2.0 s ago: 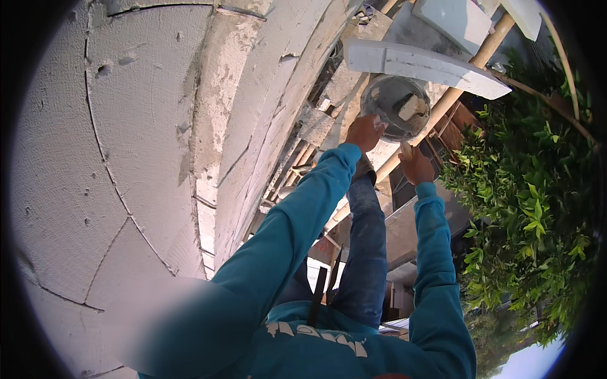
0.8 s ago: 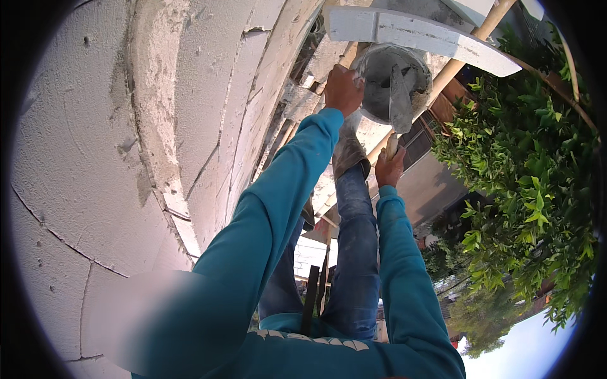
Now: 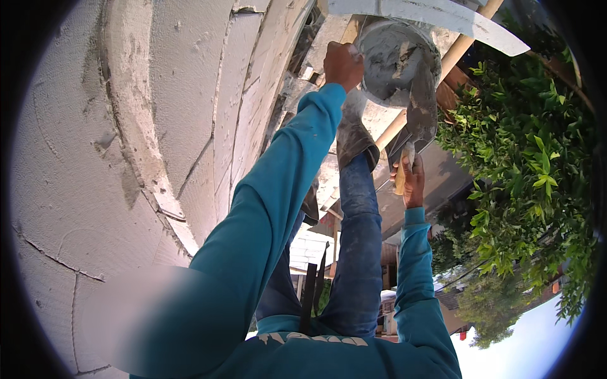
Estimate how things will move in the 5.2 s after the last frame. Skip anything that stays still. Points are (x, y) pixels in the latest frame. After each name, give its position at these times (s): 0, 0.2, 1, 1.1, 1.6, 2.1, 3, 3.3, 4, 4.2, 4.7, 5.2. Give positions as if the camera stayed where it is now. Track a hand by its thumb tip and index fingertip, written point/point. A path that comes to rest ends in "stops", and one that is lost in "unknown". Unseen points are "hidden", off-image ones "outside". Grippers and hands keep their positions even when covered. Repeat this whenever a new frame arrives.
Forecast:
steel trowel with wooden handle: (419, 118) (399, 114) (445, 106) (442, 93) (432, 9) outside outside outside (446, 97) (415, 86) (419, 91) (424, 95)
left hand: (363, 56)/(357, 56) (364, 56)/(358, 56) (344, 66)/(336, 55) (337, 64)/(320, 44) outside outside outside outside outside outside (320, 117)/(301, 84) (283, 225)/(271, 206)
right hand: (406, 156)/(402, 154) (404, 148)/(391, 153) (428, 153)/(442, 145) (422, 141)/(432, 137) (395, 50)/(405, 53) (395, 9)/(419, 13) (363, 33)/(390, 30) (363, 34)/(392, 28) (440, 141)/(454, 130) (423, 123)/(431, 113) (421, 136)/(433, 124) (426, 143)/(437, 134)

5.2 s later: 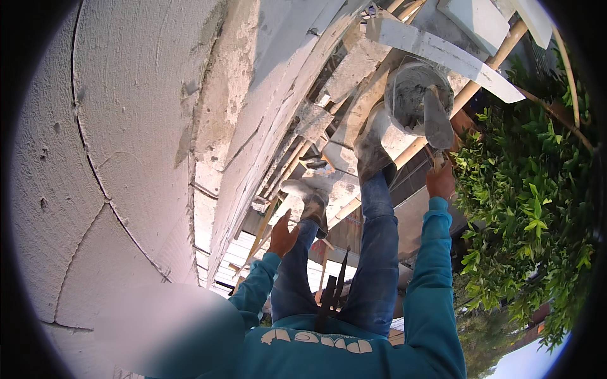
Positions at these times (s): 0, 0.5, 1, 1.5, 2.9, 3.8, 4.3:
left hand: (298, 228)/(289, 209) (309, 217)/(301, 199) (296, 220)/(289, 207) (286, 243)/(278, 232) (257, 253)/(248, 241) unknown
right hand: (434, 167)/(444, 161) (443, 166)/(448, 158) (441, 168)/(450, 160) (429, 152)/(438, 142) (415, 149)/(436, 145) (441, 183)/(445, 174) (455, 212)/(455, 206)

